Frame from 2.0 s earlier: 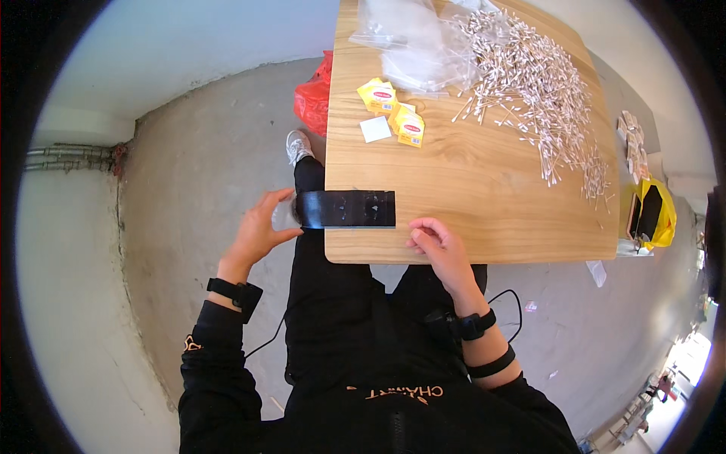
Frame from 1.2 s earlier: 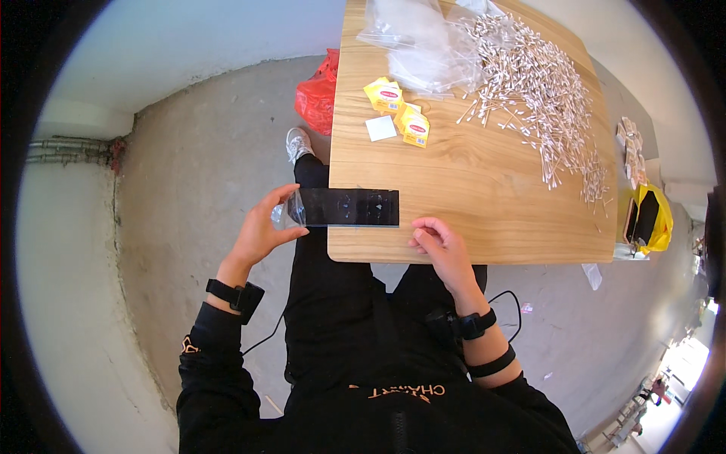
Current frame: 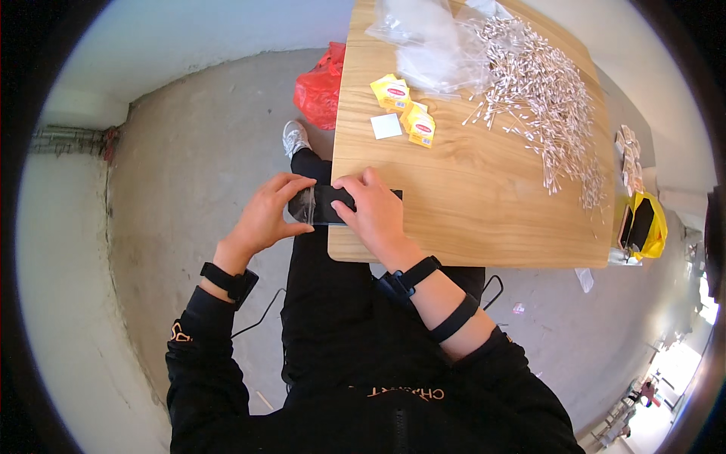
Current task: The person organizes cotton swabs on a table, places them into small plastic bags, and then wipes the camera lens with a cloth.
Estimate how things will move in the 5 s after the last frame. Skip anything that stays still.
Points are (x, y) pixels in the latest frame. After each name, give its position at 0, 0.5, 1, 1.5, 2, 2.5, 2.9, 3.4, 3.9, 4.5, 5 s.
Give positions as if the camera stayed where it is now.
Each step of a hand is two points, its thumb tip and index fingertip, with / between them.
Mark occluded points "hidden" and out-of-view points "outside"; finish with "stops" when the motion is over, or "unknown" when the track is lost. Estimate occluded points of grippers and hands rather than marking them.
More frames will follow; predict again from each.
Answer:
small clear plastic bag: (302, 205) (324, 207) (319, 203) stops
small bunch of cotton swabs: hidden hidden hidden (514, 170) (509, 181) (469, 201) (464, 189) (457, 192) (457, 192) (456, 193) (453, 200)
left hand: (306, 228)/(313, 184) (327, 234)/(335, 184) (391, 238)/(400, 189) (477, 207)/(494, 158) (506, 197)/(515, 152) (471, 248)/(468, 185) (472, 217)/(464, 158) (442, 221)/(440, 191) (422, 232)/(419, 220) (439, 212)/(447, 166) (429, 212)/(433, 188)
right hand: (340, 205)/(342, 189) (384, 200)/(383, 195) (482, 120)/(501, 109) (513, 184)/(516, 170) (526, 167)/(537, 158) (513, 185)/(521, 172) (506, 195)/(511, 184) (482, 183)/(487, 180) (502, 209)/(505, 199) (484, 240)/(488, 237) (474, 206)/(492, 181)

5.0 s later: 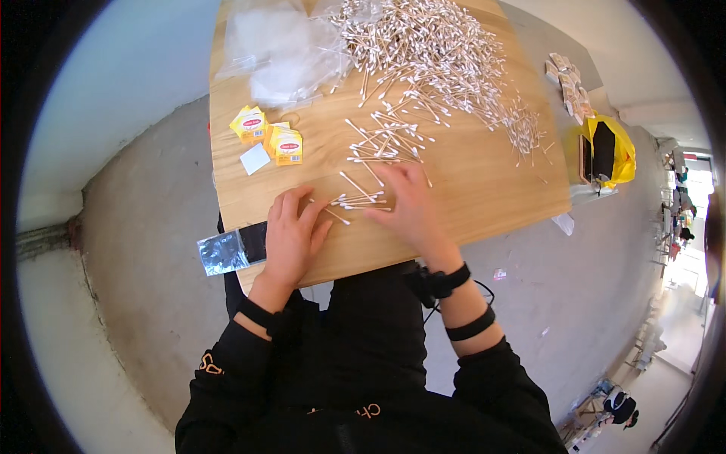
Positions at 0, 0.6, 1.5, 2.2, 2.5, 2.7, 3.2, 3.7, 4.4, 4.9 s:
small bunch of cotton swabs: (354, 202) (347, 194) (345, 215) (353, 217) (350, 222) (355, 214) (348, 229) (359, 222) stops
left hand: (327, 225)/(320, 201) (353, 240)/(322, 193) (368, 257)/(347, 196) (375, 247)/(360, 188) (375, 251)/(350, 195) (384, 240)/(352, 178) (370, 252)/(349, 194) (387, 243)/(369, 181) (376, 239)/(361, 176) (378, 239)/(353, 180)
right hand: (374, 202)/(383, 169) (368, 190)/(375, 179) (407, 198)/(411, 195) (356, 167)/(350, 143) (357, 178)/(360, 172) (379, 195)/(380, 176) (409, 192)/(412, 187) (398, 192)/(400, 188) (395, 145)/(401, 130) (422, 138)/(427, 125)

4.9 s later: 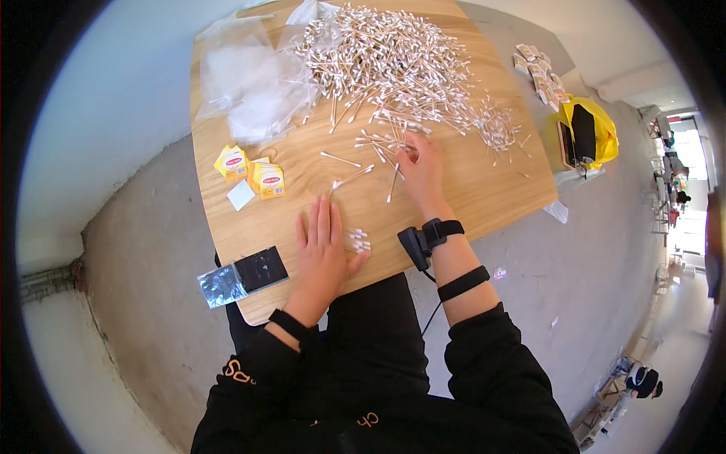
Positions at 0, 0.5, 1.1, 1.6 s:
small bunch of cotton swabs: (343, 239) (335, 266) (353, 222) (350, 229)
left hand: (365, 256)/(333, 203) (357, 288)/(334, 230) (374, 242)/(341, 192) (378, 253)/(354, 199)
right hand: (395, 153)/(398, 139) (368, 181)/(369, 173) (357, 172)/(359, 168) (377, 181)/(385, 168)

